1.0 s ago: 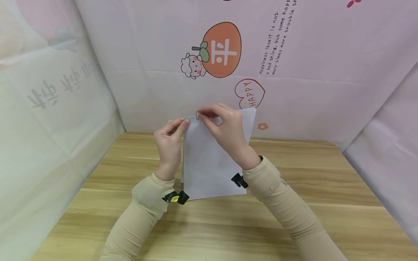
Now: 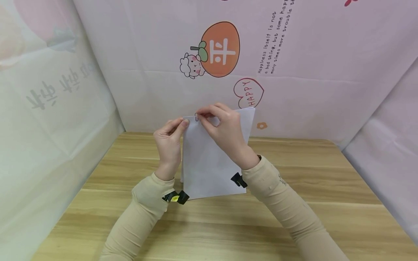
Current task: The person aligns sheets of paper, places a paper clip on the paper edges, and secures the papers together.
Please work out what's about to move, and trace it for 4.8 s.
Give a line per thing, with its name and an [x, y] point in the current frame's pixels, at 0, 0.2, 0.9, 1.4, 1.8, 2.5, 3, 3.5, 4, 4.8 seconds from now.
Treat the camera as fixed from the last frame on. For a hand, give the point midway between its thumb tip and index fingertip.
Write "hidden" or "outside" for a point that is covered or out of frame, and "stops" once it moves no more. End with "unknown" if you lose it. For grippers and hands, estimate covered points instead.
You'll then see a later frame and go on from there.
right hand: [203, 114] [203, 114] [202, 116] [202, 116] [202, 117] [202, 118] [203, 116] [218, 115] [230, 115] [250, 112]

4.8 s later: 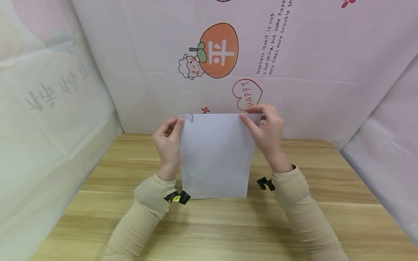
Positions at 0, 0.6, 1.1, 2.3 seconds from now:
right hand: [249, 113] [256, 116] [248, 130] [247, 144]

